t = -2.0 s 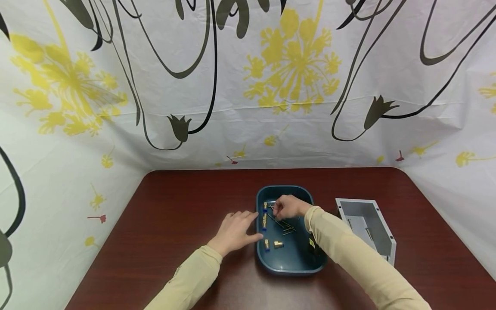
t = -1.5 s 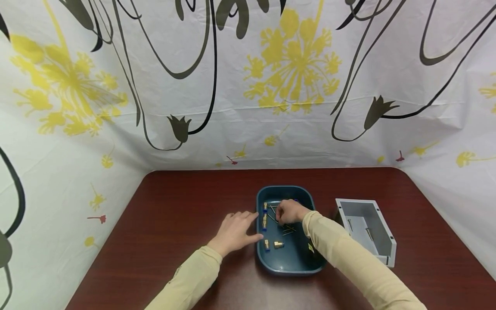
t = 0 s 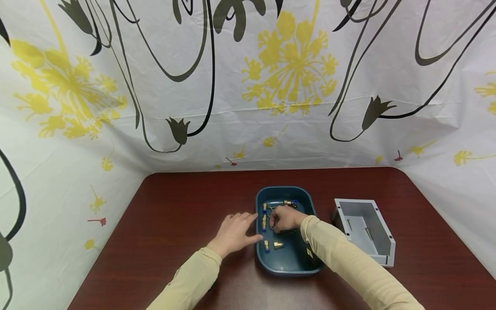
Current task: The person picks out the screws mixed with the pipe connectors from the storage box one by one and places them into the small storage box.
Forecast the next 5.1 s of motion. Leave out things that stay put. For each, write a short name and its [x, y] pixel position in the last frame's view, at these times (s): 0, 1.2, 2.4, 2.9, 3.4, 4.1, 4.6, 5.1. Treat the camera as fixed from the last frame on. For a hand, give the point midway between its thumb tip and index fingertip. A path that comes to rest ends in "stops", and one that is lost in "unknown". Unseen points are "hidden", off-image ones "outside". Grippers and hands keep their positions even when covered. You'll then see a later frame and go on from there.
thin metal screw: [273, 227] [278, 210] [309, 199] [329, 198] [347, 200] [356, 205] [353, 231] [353, 231]
right hand: [279, 229] [286, 212] [316, 199] [336, 199] [355, 201] [363, 206] [364, 206] [345, 197]

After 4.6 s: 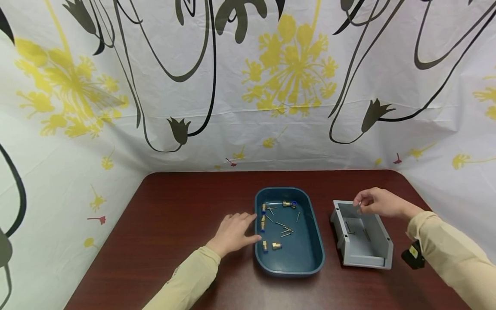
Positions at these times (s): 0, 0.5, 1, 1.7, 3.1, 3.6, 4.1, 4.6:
right hand: [362, 208] [344, 199] [302, 197] [276, 211] [280, 223] [280, 225] [281, 222] [282, 216]

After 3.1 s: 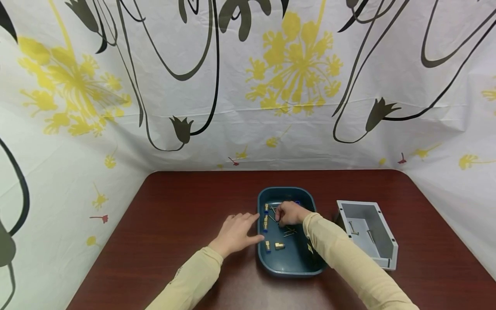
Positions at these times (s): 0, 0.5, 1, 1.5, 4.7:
thin metal screw: hidden [279, 223] [280, 222] [279, 217] [355, 213]
right hand: [283, 223] [283, 224] [284, 222] [285, 216] [360, 212]

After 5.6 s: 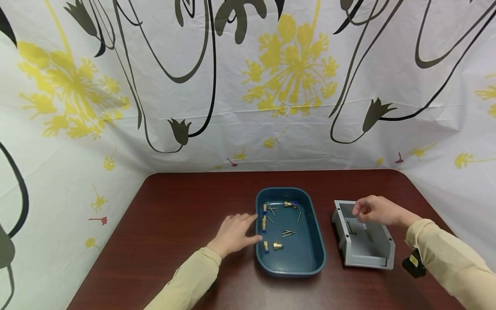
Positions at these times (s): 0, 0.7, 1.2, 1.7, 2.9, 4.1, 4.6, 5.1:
thin metal screw: [357, 217] [360, 254] stops
thin metal screw: [287, 232] [287, 232] [287, 232] [287, 232] [287, 232] hidden [281, 231] [282, 222]
right hand: [361, 217] [359, 217] [339, 208] [306, 204] [286, 226] [289, 236] [286, 229] [286, 220]

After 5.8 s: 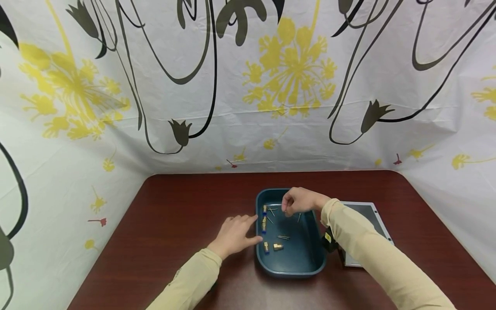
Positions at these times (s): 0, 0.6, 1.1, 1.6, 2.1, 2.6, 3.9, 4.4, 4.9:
thin metal screw: [286, 214] [300, 209] [318, 206] [341, 205] [352, 210] [355, 214] hidden hidden hidden
right hand: [290, 213] [306, 208] [324, 205] [346, 206] [357, 210] [359, 212] [317, 204] [290, 209] [280, 218]

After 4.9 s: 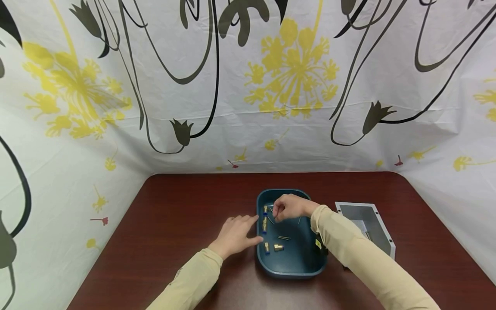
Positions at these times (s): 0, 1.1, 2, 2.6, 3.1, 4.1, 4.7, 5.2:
thin metal screw: [284, 237] hidden [281, 236] [282, 229] [282, 221] [308, 208] [336, 206] [353, 207]
right hand: [280, 219] [287, 235] [285, 237] [285, 227] [287, 220] [312, 207] [341, 204] [358, 207]

